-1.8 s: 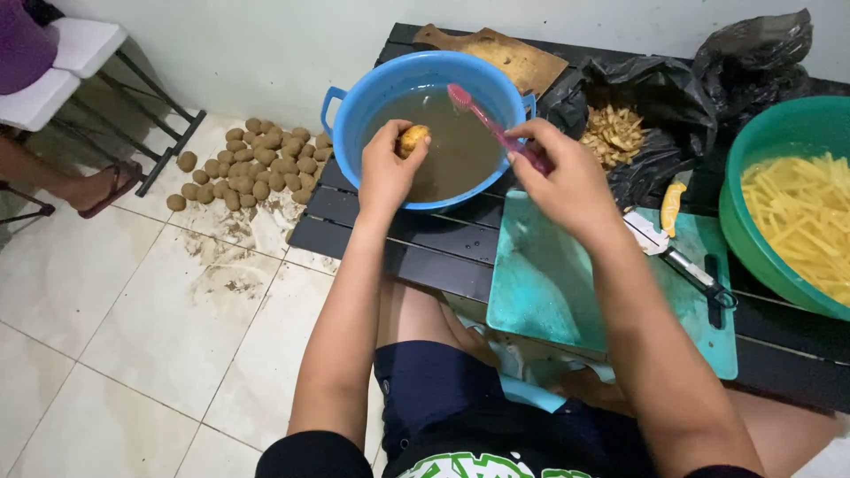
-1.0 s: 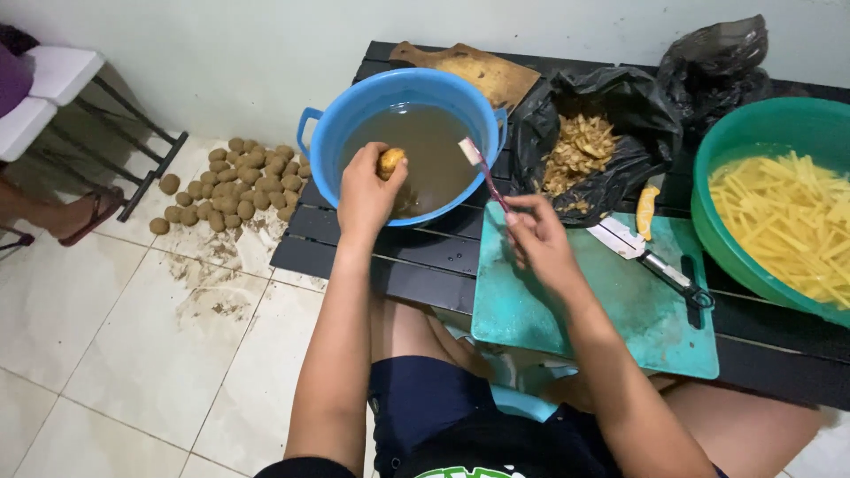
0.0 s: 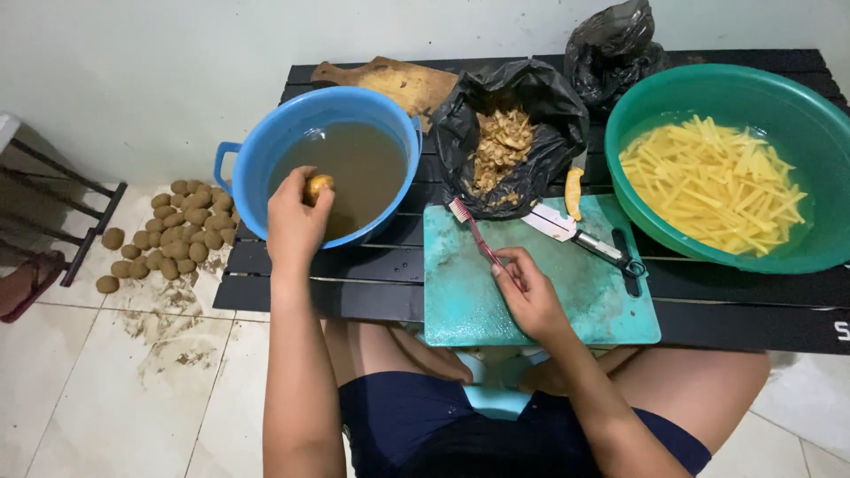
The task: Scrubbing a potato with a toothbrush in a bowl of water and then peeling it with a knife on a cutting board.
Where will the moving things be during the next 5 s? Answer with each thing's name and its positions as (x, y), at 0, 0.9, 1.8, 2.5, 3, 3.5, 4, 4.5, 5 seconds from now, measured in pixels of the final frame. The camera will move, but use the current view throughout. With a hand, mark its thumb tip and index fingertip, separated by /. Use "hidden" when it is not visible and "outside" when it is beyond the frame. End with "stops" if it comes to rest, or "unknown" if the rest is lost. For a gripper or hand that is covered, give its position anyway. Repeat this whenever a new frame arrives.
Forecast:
small yellow-brown potato: (319, 187) (314, 191) (306, 195) (336, 203) (324, 191) (318, 167) (322, 173) (311, 173) (315, 175)
pink toothbrush: (482, 243) (482, 242) (481, 242) (378, 191) (364, 195) (359, 162) (347, 185) (351, 210) (353, 208)
left hand: (326, 186)/(315, 172) (337, 197)/(320, 175) (278, 170)/(315, 184) (347, 213)/(331, 191) (342, 200)/(319, 175) (308, 156)/(306, 145) (333, 168)/(316, 156) (311, 161)/(298, 168) (320, 165)/(303, 167)
right hand: (498, 272)/(493, 258) (499, 272)/(495, 257) (498, 272)/(493, 256) (398, 209)/(393, 195) (376, 202)/(381, 191) (381, 186)/(371, 165) (360, 214)/(354, 197) (364, 238)/(357, 222) (364, 238)/(358, 223)

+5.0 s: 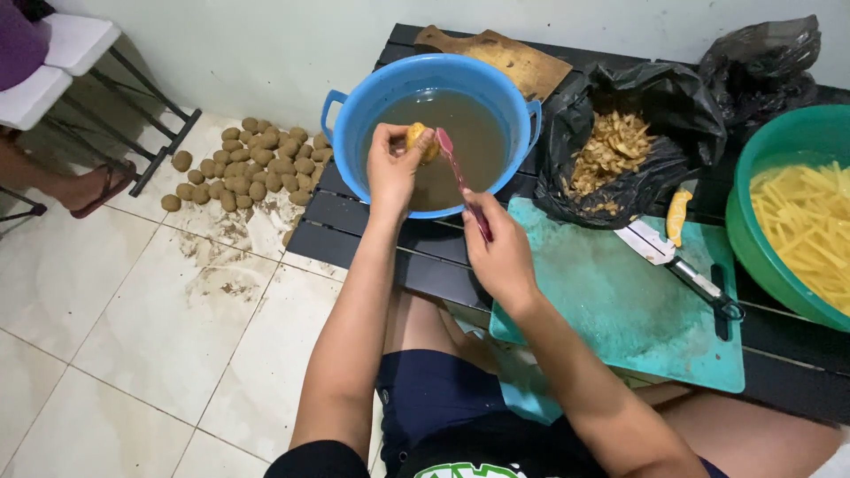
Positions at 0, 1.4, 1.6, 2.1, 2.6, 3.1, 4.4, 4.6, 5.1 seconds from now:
small yellow-brown potato: (421, 141) (437, 148) (440, 155) (436, 155) (438, 154) (423, 151) (429, 144) stops
pink toothbrush: (462, 183) (480, 188) (475, 186) (473, 191) (471, 185) (453, 180) (470, 186) (455, 171) (453, 169)
left hand: (431, 131)/(410, 130) (426, 126)/(436, 126) (432, 128)/(447, 137) (432, 128)/(423, 139) (428, 126)/(437, 133) (413, 128)/(432, 129) (421, 124)/(435, 124) (419, 126)/(435, 133) (417, 120)/(432, 136)
right hand: (466, 216)/(462, 200) (490, 222)/(484, 204) (482, 216)/(480, 200) (481, 223)/(480, 204) (478, 217)/(477, 199) (457, 215)/(458, 198) (476, 220)/(476, 205) (460, 204)/(459, 187) (461, 202)/(457, 187)

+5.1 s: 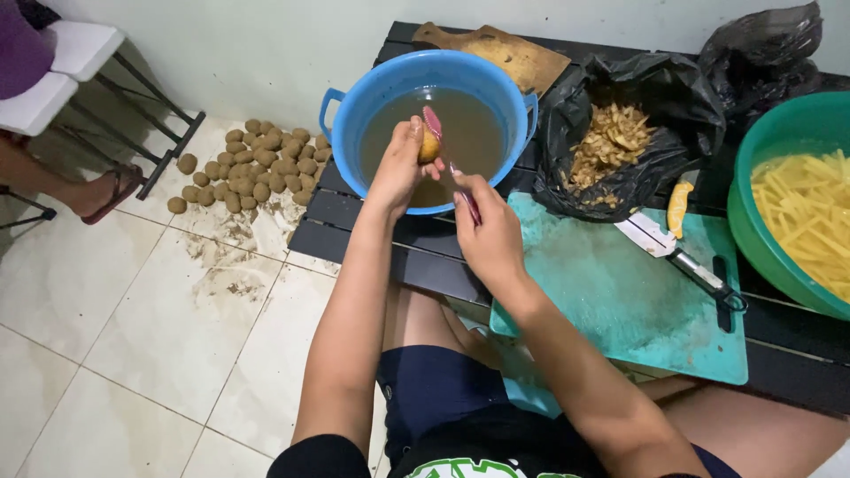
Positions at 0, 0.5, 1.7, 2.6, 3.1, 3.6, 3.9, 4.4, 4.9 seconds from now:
pink toothbrush: (450, 165) (454, 189) (452, 162) (453, 164) (456, 177) (467, 177) (463, 177) (460, 178) (456, 159)
left hand: (414, 117)/(429, 132) (396, 113)/(419, 127) (405, 115)/(422, 127) (412, 117)/(429, 129) (402, 115)/(422, 125) (420, 125)/(433, 125) (414, 126)/(420, 116) (423, 135)/(410, 122) (409, 127)/(424, 116)
right hand: (459, 197)/(454, 182) (459, 223)/(458, 207) (457, 195)/(457, 180) (460, 200)/(459, 184) (460, 212)/(459, 195) (472, 213)/(473, 195) (470, 210)/(470, 196) (469, 210)/(466, 194) (464, 193)/(463, 176)

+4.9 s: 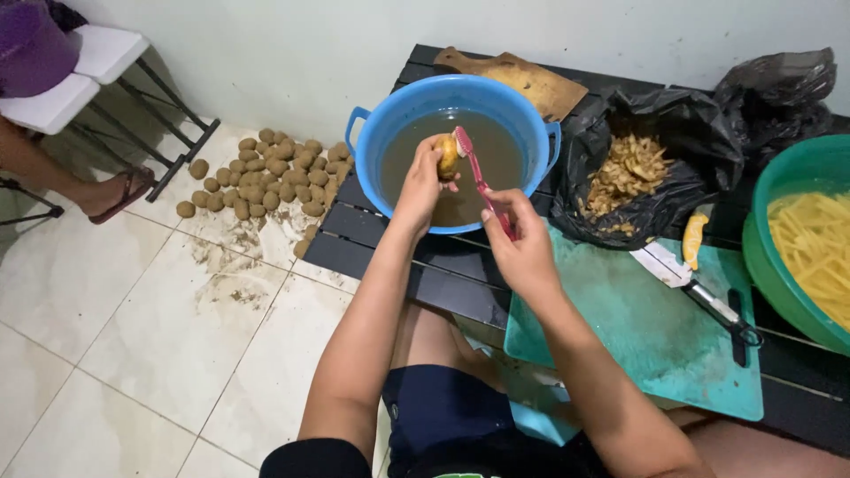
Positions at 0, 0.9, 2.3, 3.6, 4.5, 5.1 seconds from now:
small yellow-brown potato: (446, 153) (448, 163) (447, 153) (463, 162) stops
pink toothbrush: (481, 182) (474, 188) (484, 201) (489, 193) (485, 189) (494, 198)
left hand: (435, 148)/(449, 138) (437, 142)/(446, 148) (442, 160)/(449, 137) (466, 174)/(465, 149) (461, 169)/(460, 144) (474, 168)/(461, 138)
right hand: (487, 216)/(487, 200) (479, 222)/(475, 207) (487, 234)/(487, 219) (494, 222)/(493, 206) (488, 218)/(487, 205) (496, 232)/(497, 217)

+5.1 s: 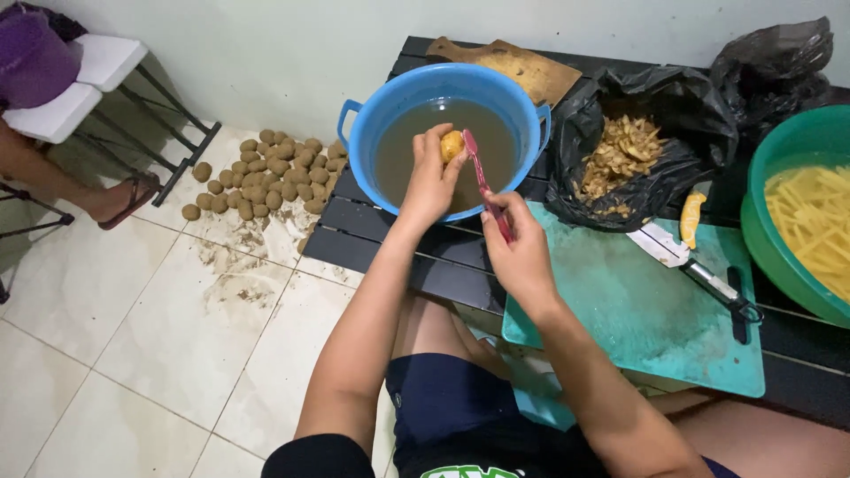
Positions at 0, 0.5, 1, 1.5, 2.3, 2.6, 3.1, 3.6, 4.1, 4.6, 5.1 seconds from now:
small yellow-brown potato: (453, 146) (449, 150) (441, 148) (442, 176) (445, 136) (456, 151) (458, 153) (465, 161) (453, 162) (458, 160) (459, 159)
pink toothbrush: (483, 183) (480, 179) (493, 158) (465, 169) (510, 144) (496, 184) (504, 186) (512, 180) (504, 208) (504, 226) (513, 214)
left hand: (463, 154)/(449, 125) (470, 159)/(453, 130) (465, 157)/(436, 135) (442, 197)/(440, 159) (441, 138)/(439, 112) (451, 152)/(459, 128) (463, 176)/(449, 131) (470, 185)/(460, 139) (470, 183)/(459, 144) (468, 187)/(445, 129) (466, 183)/(446, 129)
right hand: (487, 217)/(487, 202) (485, 210)/(484, 193) (508, 183)/(502, 164) (484, 173)/(485, 172) (525, 181)/(520, 154) (504, 215)/(501, 194) (510, 217)/(509, 204) (524, 210)/(519, 197) (516, 234)/(509, 213) (523, 249)/(509, 237) (530, 236)/(518, 219)

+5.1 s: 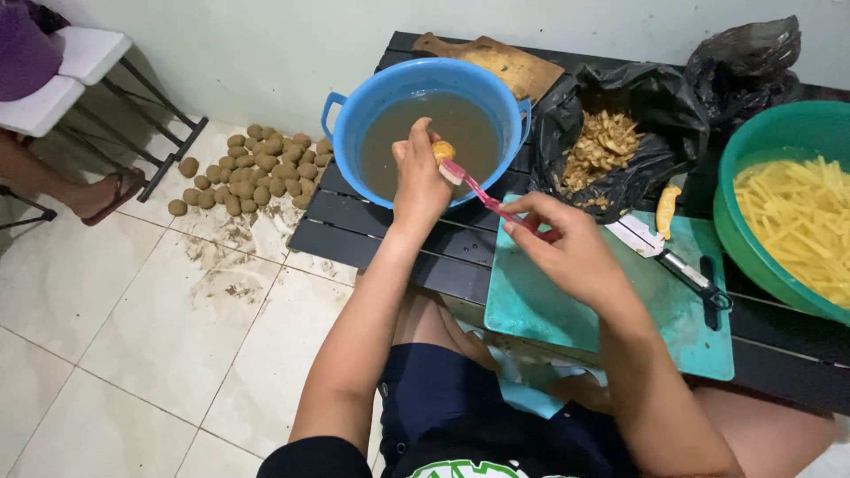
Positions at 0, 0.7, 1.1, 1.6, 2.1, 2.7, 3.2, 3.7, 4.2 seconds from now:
pink toothbrush: (493, 204) (496, 214) (487, 201) (489, 193) (484, 195) (482, 202) (495, 194) (495, 206) (467, 161)
left hand: (450, 176)/(429, 122) (454, 179)/(431, 123) (459, 183)/(430, 123) (460, 180)/(429, 124) (458, 182)/(430, 125) (458, 187)/(435, 125) (462, 181)/(434, 123) (455, 179)/(433, 121) (425, 174)/(425, 148)
right hand: (509, 225)/(498, 209) (515, 235)/(506, 220) (498, 227)/(493, 209) (500, 221)/(496, 203) (496, 221)/(488, 202) (493, 224)/(486, 207) (507, 220)/(500, 202) (508, 234)/(501, 216) (479, 178)/(475, 171)

